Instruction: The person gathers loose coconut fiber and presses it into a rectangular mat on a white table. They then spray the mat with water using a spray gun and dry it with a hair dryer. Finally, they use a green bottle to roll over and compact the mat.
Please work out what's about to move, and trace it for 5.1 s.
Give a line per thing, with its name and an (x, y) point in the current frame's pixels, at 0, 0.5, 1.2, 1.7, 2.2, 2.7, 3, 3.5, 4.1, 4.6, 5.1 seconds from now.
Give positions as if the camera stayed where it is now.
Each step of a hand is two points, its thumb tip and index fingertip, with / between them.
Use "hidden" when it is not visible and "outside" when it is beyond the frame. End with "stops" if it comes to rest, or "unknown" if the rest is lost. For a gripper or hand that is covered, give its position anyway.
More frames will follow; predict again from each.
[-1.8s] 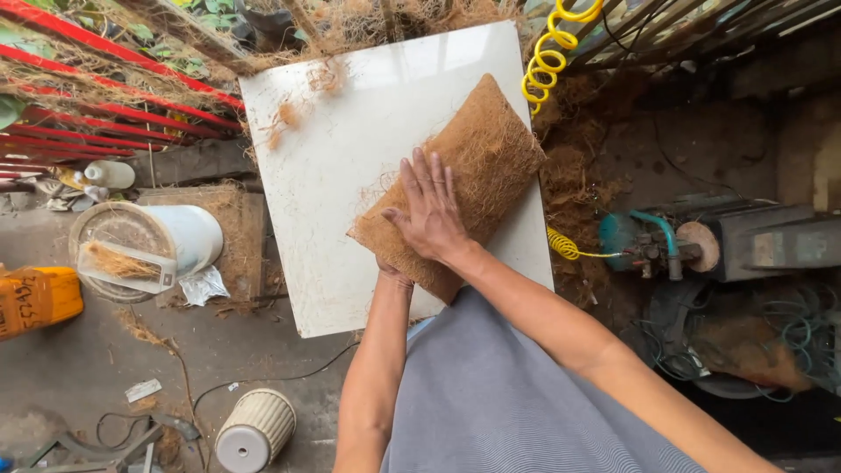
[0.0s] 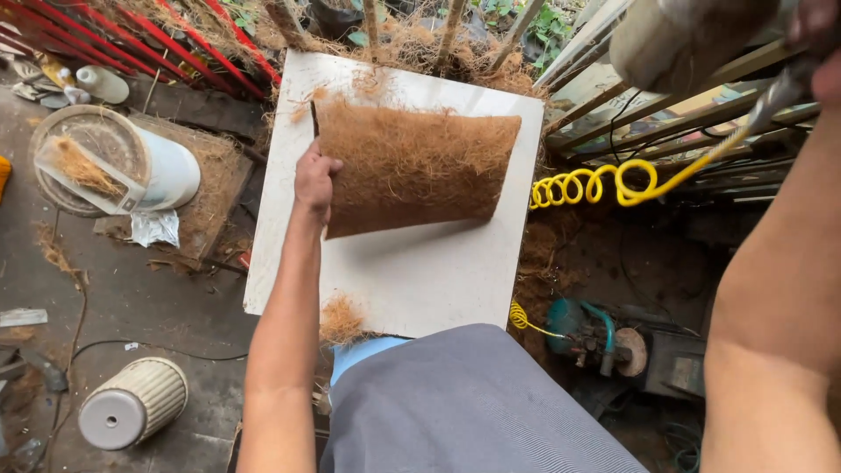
brown coconut fiber mat: (414, 168) (410, 137) (425, 140) (429, 140) (420, 141) (412, 142) (404, 138) (387, 100) (403, 98) (395, 96) (391, 85)
metal spray gun with yellow hose: hidden (567, 207) (557, 198) (525, 191) (489, 197) (483, 195) (488, 199) (446, 228) (494, 202) (530, 167) (542, 147)
left hand: (337, 166)/(333, 131) (336, 130)/(337, 121) (355, 134)/(362, 114) (364, 134)/(359, 103) (369, 138)/(361, 104) (364, 121)/(363, 89) (353, 104)/(365, 106) (380, 138)/(376, 112) (371, 156)/(374, 129) (361, 156)/(364, 130) (356, 153)/(359, 128)

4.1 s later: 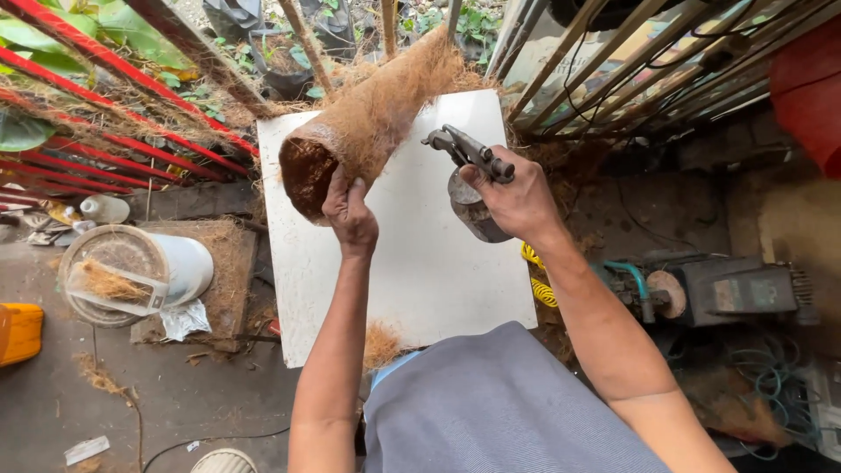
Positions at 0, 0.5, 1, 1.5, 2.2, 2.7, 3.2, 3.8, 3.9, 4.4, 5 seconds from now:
brown coconut fiber mat: (368, 125) (361, 126) (355, 118) (362, 124) (370, 122) (376, 126) (382, 132) (375, 121) (375, 124) (386, 163) (390, 158)
metal spray gun with yellow hose: (476, 181) (498, 143) (503, 123) (483, 153) (467, 205) (465, 205) (503, 185) (520, 137) (517, 137) (494, 172) (461, 217)
left hand: (357, 184)/(352, 159) (349, 188)/(345, 164) (344, 187)/(339, 164) (363, 178)/(362, 152) (377, 175)/(374, 144) (379, 180)/(383, 148) (377, 188)/(388, 167) (356, 182)/(358, 155) (343, 180)/(339, 152) (335, 195)/(326, 173) (339, 202)/(328, 183)
right hand: (463, 166)/(487, 185) (480, 117)/(503, 141) (491, 96)/(507, 117) (475, 130)/(496, 151) (458, 193)/(478, 210) (454, 197)/(461, 195) (488, 170)/(513, 190) (513, 109)/(521, 129) (512, 108)/(518, 130) (478, 143)/(496, 170) (442, 208)/(462, 214)

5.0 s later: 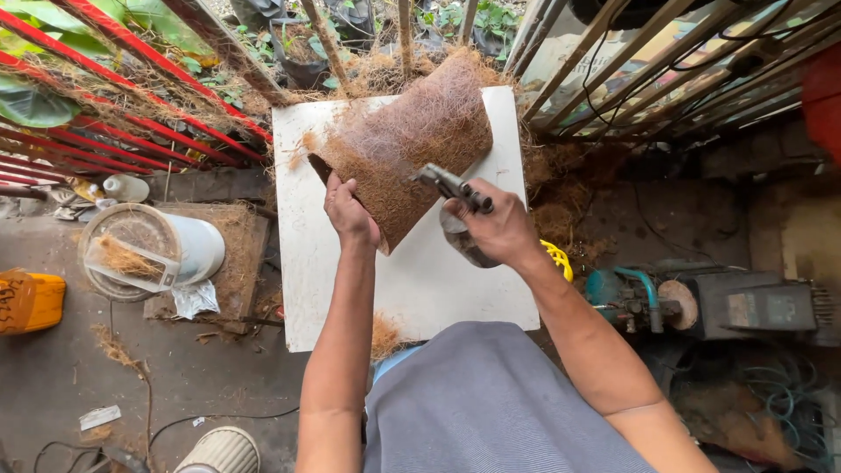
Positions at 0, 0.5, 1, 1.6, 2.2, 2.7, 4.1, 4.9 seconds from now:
brown coconut fiber mat: (401, 151) (406, 153) (408, 149) (426, 148) (424, 174) (423, 175) (431, 180) (699, 108)
metal spray gun with yellow hose: (463, 213) (521, 170) (514, 178) (548, 140) outside outside outside outside
left hand: (347, 193)/(338, 173) (345, 194)/(336, 174) (340, 196)/(331, 177) (336, 197)/(328, 176) (356, 220)/(349, 224) (359, 223)/(345, 236) (368, 224)/(361, 224) (433, 98)/(386, 58)
right hand: (443, 202)/(465, 210) (506, 148)/(524, 167) (490, 157)/(514, 179) (541, 116)/(562, 135) outside outside outside outside

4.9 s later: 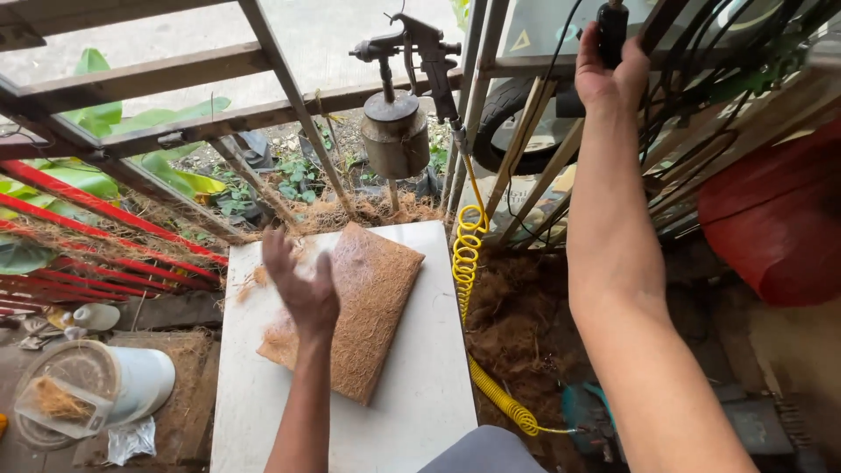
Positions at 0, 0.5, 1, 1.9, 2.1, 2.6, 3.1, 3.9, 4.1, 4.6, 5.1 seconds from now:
brown coconut fiber mat: (357, 309) (357, 309) (357, 309) (240, 413) (241, 413) (240, 412) (269, 395) (266, 401) (258, 407) (258, 420) (269, 445)
black hair dryer: (612, 29) outside (583, 256) (375, 349) (394, 336) (413, 324) (405, 322) (379, 335) (371, 336) (382, 339) (408, 351)
left hand: (324, 252)/(278, 227) (523, 119)/(521, 48) (311, 323)/(267, 328) (306, 387)/(289, 365) (304, 387)/(288, 365) (302, 385)/(306, 370) (334, 388)/(325, 369) (334, 389)/(328, 369) (334, 387)/(328, 369) (335, 391)/(325, 369) (327, 397)/(320, 371)
right hand: (635, 36)/(610, 38) outside (579, 304)/(599, 274) (422, 373)/(423, 371) (438, 359)/(438, 357) (452, 345)/(452, 345) (443, 343)/(442, 343) (421, 350)/(421, 350) (416, 350)/(416, 350) (421, 354)/(423, 349) (432, 369)/(429, 368)

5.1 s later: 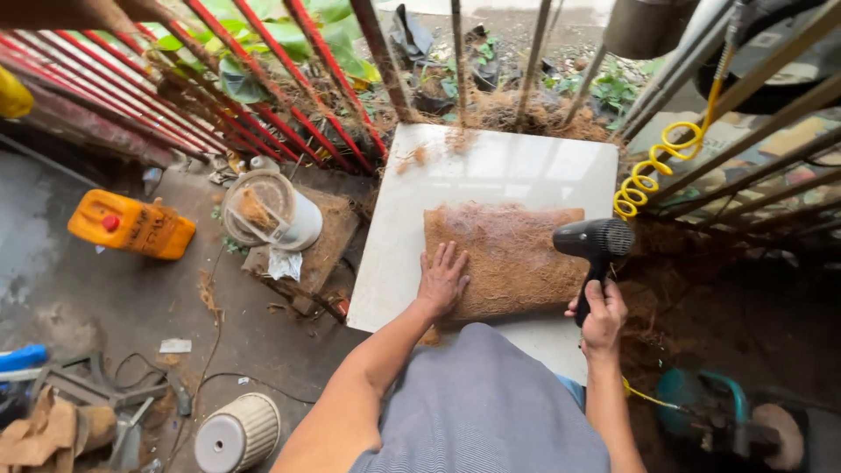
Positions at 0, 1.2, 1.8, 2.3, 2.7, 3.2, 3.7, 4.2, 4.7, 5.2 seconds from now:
brown coconut fiber mat: (503, 260) (500, 273) (521, 255) (521, 257) (512, 253) stops
black hair dryer: (594, 247) (502, 213) (507, 218) (522, 225) (536, 222) (584, 232) (600, 233) (548, 219) (494, 204) (513, 204)
right hand: (594, 281)/(587, 280) (529, 233)/(534, 241) (523, 249)/(519, 246) (531, 258)/(524, 258) (550, 255)/(548, 249) (608, 264)/(604, 258) (626, 263)/(623, 257) (565, 248)/(561, 251) (504, 237)/(501, 235) (521, 238)/(517, 236)

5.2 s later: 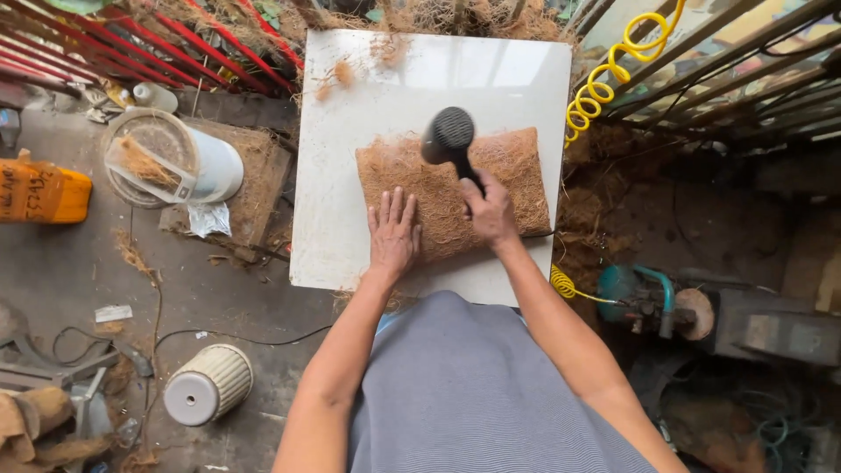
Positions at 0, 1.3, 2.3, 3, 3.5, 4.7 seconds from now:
black hair dryer: (449, 141) (409, 132) (527, 135) (471, 153) (516, 142) (604, 147)
loose tuft of coconut fiber: (373, 290) (373, 290) hidden hidden hidden (283, 192)
left hand: (420, 229)/(415, 197) (420, 229)/(414, 198) (418, 228)/(413, 197) (419, 229)/(414, 197) (419, 227)/(414, 196) (285, 209)/(282, 205)
right hand: (461, 181)/(457, 178) (420, 163)/(421, 166) (535, 169)/(532, 171) (483, 188)/(482, 187) (523, 177)/(517, 180) (589, 190)/(591, 176)

